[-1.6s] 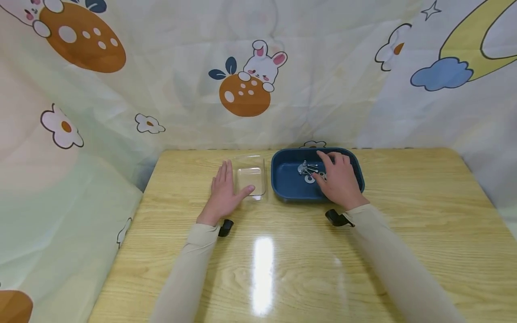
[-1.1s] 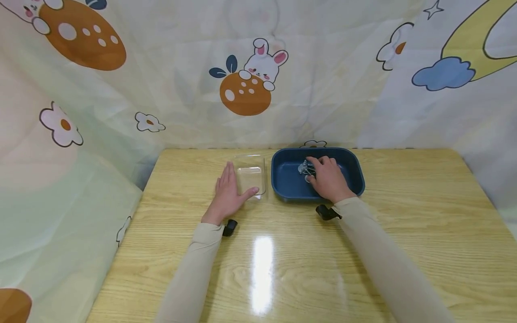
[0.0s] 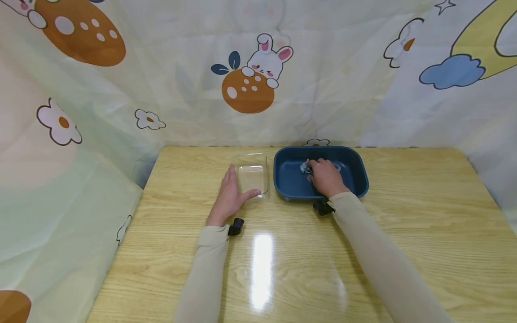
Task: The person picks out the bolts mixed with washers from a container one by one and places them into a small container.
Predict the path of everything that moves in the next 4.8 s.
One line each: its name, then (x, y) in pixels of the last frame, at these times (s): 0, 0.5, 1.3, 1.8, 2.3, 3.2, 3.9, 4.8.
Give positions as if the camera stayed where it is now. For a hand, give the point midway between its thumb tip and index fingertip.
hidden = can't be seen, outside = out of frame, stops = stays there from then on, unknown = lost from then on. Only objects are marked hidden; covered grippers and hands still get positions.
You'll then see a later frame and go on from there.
silver bolt: (310, 169) (312, 169) (309, 169) (305, 167) (301, 167) (289, 168) (277, 171) (263, 175)
right hand: (311, 170) (312, 172) (310, 169) (305, 167) (300, 166) (288, 168) (276, 172) (261, 175)

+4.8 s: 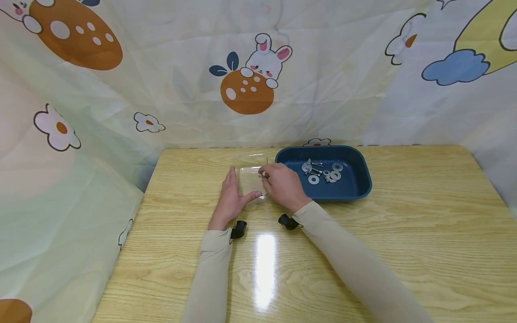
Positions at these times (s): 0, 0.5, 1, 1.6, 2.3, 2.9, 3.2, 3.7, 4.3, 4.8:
silver bolt: (264, 176) (261, 178) (261, 180) (262, 196) hidden hidden hidden hidden hidden hidden
right hand: (262, 177) (260, 179) (261, 182) (263, 178) (275, 173) (290, 170) (295, 169) (305, 168) (315, 171) (318, 170)

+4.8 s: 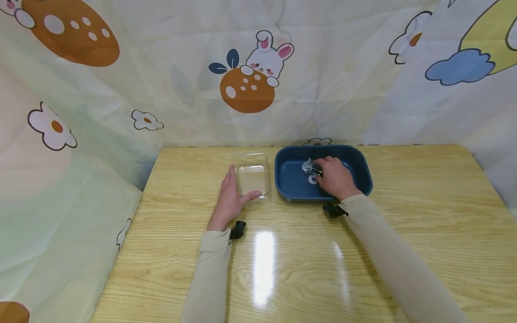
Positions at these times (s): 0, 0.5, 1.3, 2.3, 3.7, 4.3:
silver bolt: (317, 170) (317, 170) (318, 170) (319, 169) (306, 167) (293, 167)
right hand: (318, 170) (319, 170) (320, 172) (321, 172) (306, 167) (292, 167)

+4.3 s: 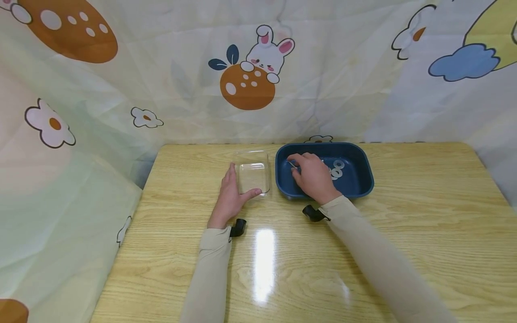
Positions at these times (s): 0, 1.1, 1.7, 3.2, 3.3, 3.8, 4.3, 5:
silver bolt: (293, 165) (271, 170) (264, 173) (245, 189) stops
right hand: (292, 165) (268, 169) (262, 175) (272, 173) (275, 173) (287, 171) (303, 171) (320, 171)

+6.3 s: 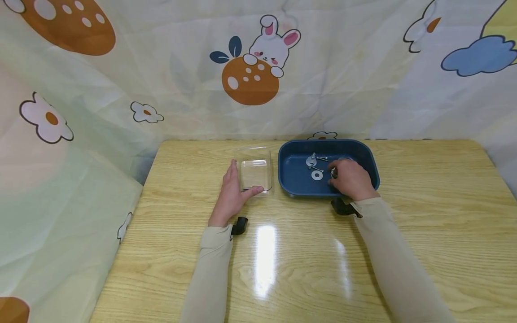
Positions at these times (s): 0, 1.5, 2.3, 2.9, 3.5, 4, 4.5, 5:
silver bolt: (333, 173) (332, 172) (329, 171) (324, 169) (315, 170) (305, 170) (296, 169) (286, 169)
right hand: (331, 177) (334, 174) (331, 172) (325, 170) (314, 169) (303, 169) (294, 168) (284, 169)

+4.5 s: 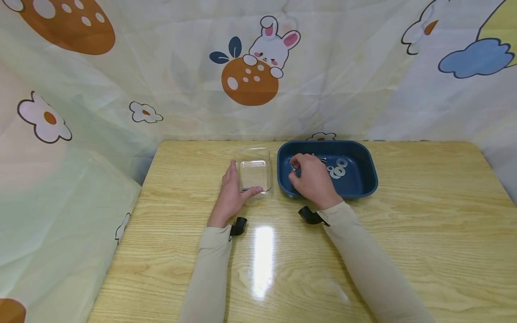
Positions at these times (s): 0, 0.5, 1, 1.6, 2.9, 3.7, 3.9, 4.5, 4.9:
silver bolt: (295, 170) (285, 170) (277, 171) (271, 173) (267, 176) (256, 186) stops
right hand: (293, 169) (283, 170) (276, 171) (269, 173) (265, 179) (270, 176) (274, 174) (289, 170) (299, 166)

